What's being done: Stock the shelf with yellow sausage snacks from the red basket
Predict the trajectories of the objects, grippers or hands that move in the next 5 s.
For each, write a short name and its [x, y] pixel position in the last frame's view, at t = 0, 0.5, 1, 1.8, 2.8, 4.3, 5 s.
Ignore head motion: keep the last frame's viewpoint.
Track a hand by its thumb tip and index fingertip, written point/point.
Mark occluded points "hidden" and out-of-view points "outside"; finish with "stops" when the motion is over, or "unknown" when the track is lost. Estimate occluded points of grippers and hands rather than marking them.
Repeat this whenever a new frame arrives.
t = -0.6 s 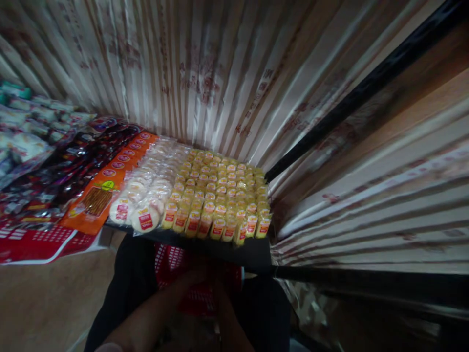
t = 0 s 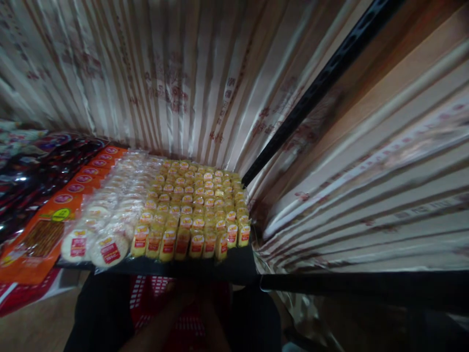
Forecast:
yellow sausage snack with red label: hidden hidden [203, 300] [227, 283] [237, 249] [236, 247] [234, 247]

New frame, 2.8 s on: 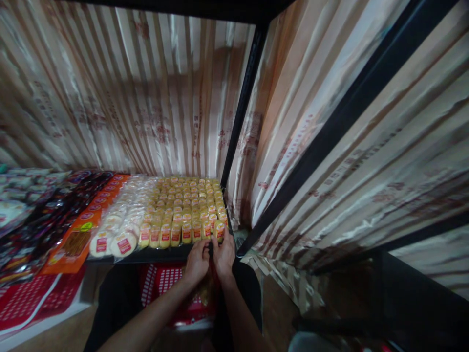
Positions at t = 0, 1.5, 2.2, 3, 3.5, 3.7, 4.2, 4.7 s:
yellow sausage snack with red label: hidden hidden hidden hidden hidden hidden [186, 279] [195, 277]
left hand: [205, 252]/[212, 242] [204, 254]/[210, 248] [190, 294]/[194, 296] unknown
right hand: [217, 236]/[224, 226] [218, 239]/[219, 237] [200, 275]/[196, 276] unknown

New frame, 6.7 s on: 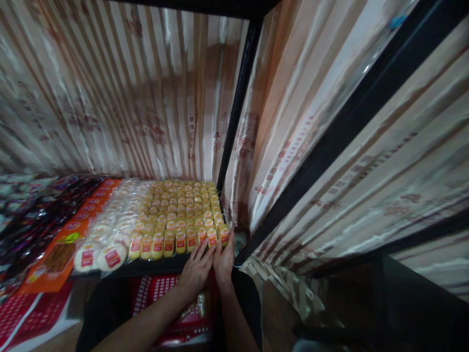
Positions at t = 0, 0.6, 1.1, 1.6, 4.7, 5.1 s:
left hand: [210, 266]/[218, 252] [210, 268]/[217, 255] [209, 274]/[215, 265] [209, 273]/[215, 258] [179, 295]/[177, 292] [169, 289]/[170, 295]
right hand: [221, 240]/[231, 230] [219, 248]/[227, 234] [220, 252]/[226, 238] [218, 253]/[225, 238] unknown

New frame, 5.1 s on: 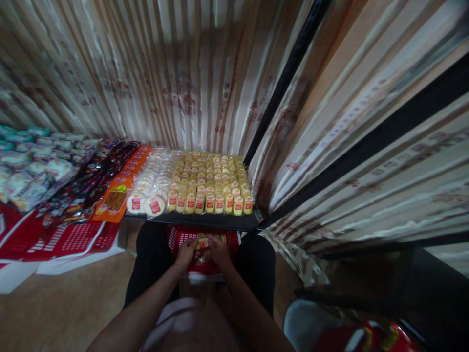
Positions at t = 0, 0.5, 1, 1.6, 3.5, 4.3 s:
yellow sausage snack with red label: [202, 243] [208, 241] [221, 240] [229, 214] stops
left hand: [199, 239]/[199, 244] [202, 238]/[204, 241] [214, 241]/[214, 239] [226, 217]/[226, 211] [226, 218]/[225, 222] [208, 241]/[205, 238]
right hand: [211, 243]/[204, 238] [215, 243]/[218, 233] [224, 241]/[226, 231] [237, 224]/[239, 211] [235, 235]/[228, 230] unknown

